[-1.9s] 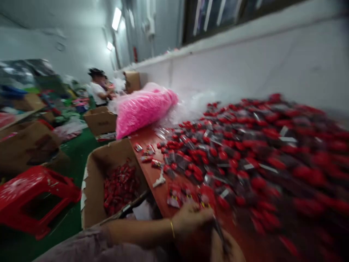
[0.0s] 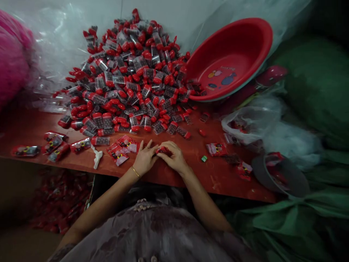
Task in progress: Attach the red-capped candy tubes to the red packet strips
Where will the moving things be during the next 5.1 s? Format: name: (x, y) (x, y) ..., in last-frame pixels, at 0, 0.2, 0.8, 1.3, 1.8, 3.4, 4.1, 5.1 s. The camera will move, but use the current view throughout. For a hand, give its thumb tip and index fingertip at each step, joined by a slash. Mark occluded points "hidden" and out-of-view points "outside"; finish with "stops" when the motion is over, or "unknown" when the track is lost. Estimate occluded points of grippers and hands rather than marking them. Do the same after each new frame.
red printed packet sleeve: hidden hidden hidden hidden hidden (137, 147) (159, 147) (155, 141)
left hand: (157, 154)/(161, 147) (156, 155)/(159, 146) (158, 154)/(161, 150) (158, 154)/(160, 150) (160, 156)/(162, 148) (58, 188)/(52, 186) (158, 151)/(160, 149) (155, 140)/(149, 143)
right hand: (158, 154)/(158, 149) (157, 154)/(158, 150) (158, 156)/(160, 147) (164, 153)/(162, 150) (164, 153)/(162, 155) (145, 147)/(144, 147) (163, 149)/(158, 146) (183, 137)/(181, 130)

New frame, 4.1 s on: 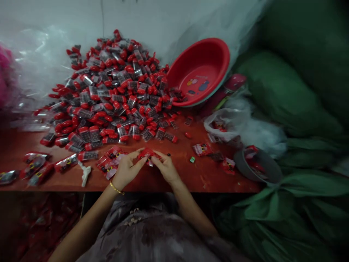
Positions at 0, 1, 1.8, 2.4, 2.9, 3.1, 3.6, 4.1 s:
red printed packet sleeve: (148, 155) (143, 150) (135, 153) (137, 156) (139, 154) (137, 153) (128, 152) (124, 156)
red-capped candy tube: (171, 138) hidden (162, 154) (152, 164) (152, 163) (150, 160) (139, 158) (126, 159)
left hand: (146, 159)/(148, 157) (142, 148)/(138, 152) (134, 150)/(133, 155) (137, 152)/(134, 159) (146, 159)/(142, 155) (146, 157)/(141, 157) (140, 153)/(139, 156) (133, 159)/(137, 164)
right hand: (151, 157)/(146, 154) (171, 142)/(168, 136) (159, 157)/(162, 153) (151, 167)/(151, 164) (149, 165)/(149, 161) (149, 161)/(150, 159) (146, 163)/(146, 160) (131, 164)/(139, 167)

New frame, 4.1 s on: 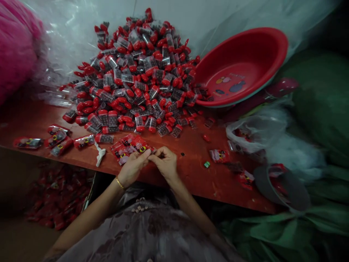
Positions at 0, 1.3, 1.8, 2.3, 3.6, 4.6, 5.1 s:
red printed packet sleeve: hidden (137, 139) (150, 137) (158, 142) (156, 145) (160, 145) (162, 147)
red-capped candy tube: hidden (171, 144) (171, 144) (171, 144) (169, 158) (170, 161) (172, 160)
right hand: (146, 155)/(154, 160) (144, 143)/(140, 140) (158, 137)/(153, 142) (162, 141)/(157, 147) (168, 160)/(167, 158) (168, 159)/(166, 160) (171, 159)/(169, 158)

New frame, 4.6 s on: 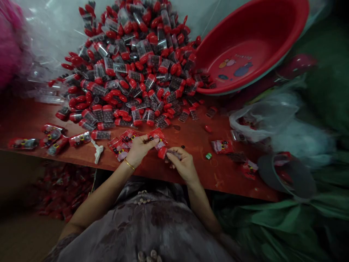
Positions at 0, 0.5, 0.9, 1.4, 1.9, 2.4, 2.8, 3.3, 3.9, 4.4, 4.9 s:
red printed packet sleeve: (158, 139) (160, 141) (157, 140) (158, 144) (157, 137) (146, 139) (131, 143) (66, 151) stops
red-capped candy tube: (169, 154) (172, 154) (170, 155) (171, 154) (166, 145) (154, 148) (134, 144) (66, 151) stops
left hand: (161, 139)/(160, 140) (160, 137)/(156, 147) (158, 136)/(153, 146) (160, 138)/(155, 150) (165, 142)/(160, 150) (155, 140)/(161, 146) (120, 135)/(129, 138) (97, 137)/(95, 134) (107, 136)/(106, 132) (134, 141)/(136, 135) (140, 141)/(140, 138)
right hand: (167, 153)/(166, 154) (170, 153)/(168, 152) (168, 156)/(168, 155) (168, 154)/(167, 153) (168, 147)/(167, 146) (159, 149)/(157, 148) (141, 138)/(141, 140) (87, 125)/(82, 121) (136, 116)/(130, 114) (145, 136)/(143, 127) (148, 144)/(145, 139)

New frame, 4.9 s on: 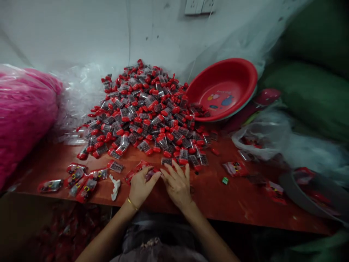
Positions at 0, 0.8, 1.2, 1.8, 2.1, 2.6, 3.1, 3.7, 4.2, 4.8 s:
red printed packet sleeve: (153, 173) (178, 182) (174, 181) (168, 178) (173, 174) (179, 179) (178, 173) (176, 177) (180, 187) (176, 180)
red-capped candy tube: hidden (187, 159) (187, 159) (183, 161) (192, 179) (201, 177) (195, 178) (196, 197) (193, 204) (191, 190)
left hand: (157, 173)/(155, 170) (177, 178)/(177, 180) unknown
right hand: (163, 175)/(160, 170) (184, 180)/(181, 188) (177, 185)/(171, 182) (186, 160)/(182, 156) (184, 178)/(182, 175) (188, 178)/(189, 175) (182, 175)/(183, 176) (194, 192)/(189, 191) (189, 198)/(186, 201) (185, 187)/(185, 188)

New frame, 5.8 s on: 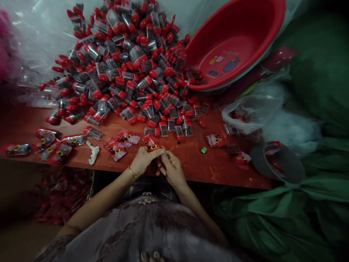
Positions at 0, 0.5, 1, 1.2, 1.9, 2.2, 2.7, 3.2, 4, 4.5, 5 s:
red printed packet sleeve: (152, 143) (140, 150) (71, 150) (76, 152) stops
red-capped candy tube: (159, 151) (144, 152) (71, 150) (76, 152) stops
red printed packet sleeve: (130, 138) (130, 138) (130, 138) (129, 137) (138, 138) (142, 145) (139, 141) (144, 141) (153, 146) (148, 142) (153, 146)
red-capped candy tube: (152, 132) (152, 132) (152, 132) (152, 132) (152, 132) (152, 132) (151, 131) (161, 146) (161, 146) (161, 146) (164, 162)
left hand: (165, 149)/(164, 154) (153, 153)/(158, 156) (77, 143)/(91, 140) (129, 155)/(126, 147) (137, 140)/(138, 142) (141, 148)/(143, 149) (140, 139)/(138, 140) (143, 139)/(141, 143) (152, 143)/(148, 144) (145, 136)/(143, 142) (151, 141)/(152, 141)
right hand: (161, 153)/(158, 157) (146, 158)/(155, 162) (130, 141)/(129, 135) (134, 142)/(132, 137) (140, 148)/(143, 134) (147, 145)/(149, 156) (148, 136)/(150, 130) (165, 148)/(171, 141) (162, 146)/(156, 146) (161, 148)/(163, 143) (171, 159)/(169, 166)

